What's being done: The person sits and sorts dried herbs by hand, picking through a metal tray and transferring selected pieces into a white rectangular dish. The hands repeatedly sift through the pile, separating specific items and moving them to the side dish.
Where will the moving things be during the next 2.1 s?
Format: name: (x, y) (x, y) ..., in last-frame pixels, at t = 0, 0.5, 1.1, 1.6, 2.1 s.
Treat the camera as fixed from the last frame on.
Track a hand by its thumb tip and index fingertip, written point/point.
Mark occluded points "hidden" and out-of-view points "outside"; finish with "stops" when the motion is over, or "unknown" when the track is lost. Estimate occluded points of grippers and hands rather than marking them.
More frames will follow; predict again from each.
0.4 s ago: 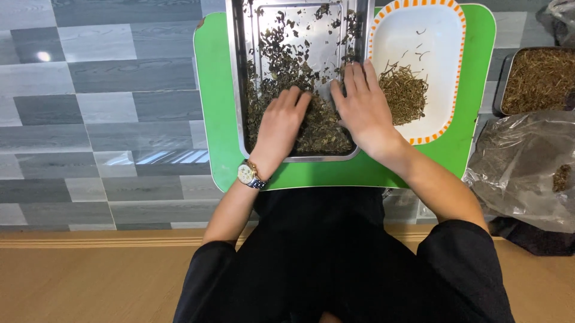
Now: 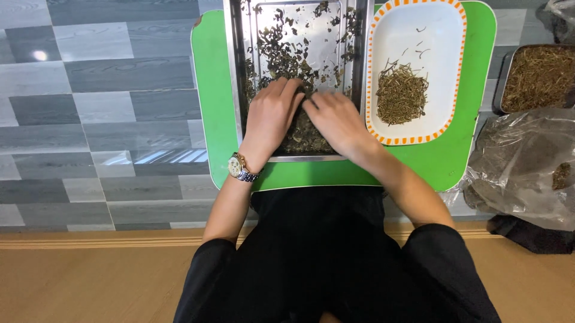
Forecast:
left hand: (302, 93)/(300, 86) (300, 87)/(293, 87) (282, 84)/(279, 86) (283, 85)/(281, 86) (299, 93)/(299, 93)
right hand: (317, 117)/(309, 105) (338, 135)/(331, 113) (340, 95)/(338, 90) (346, 57)/(346, 58) (357, 59)/(355, 64)

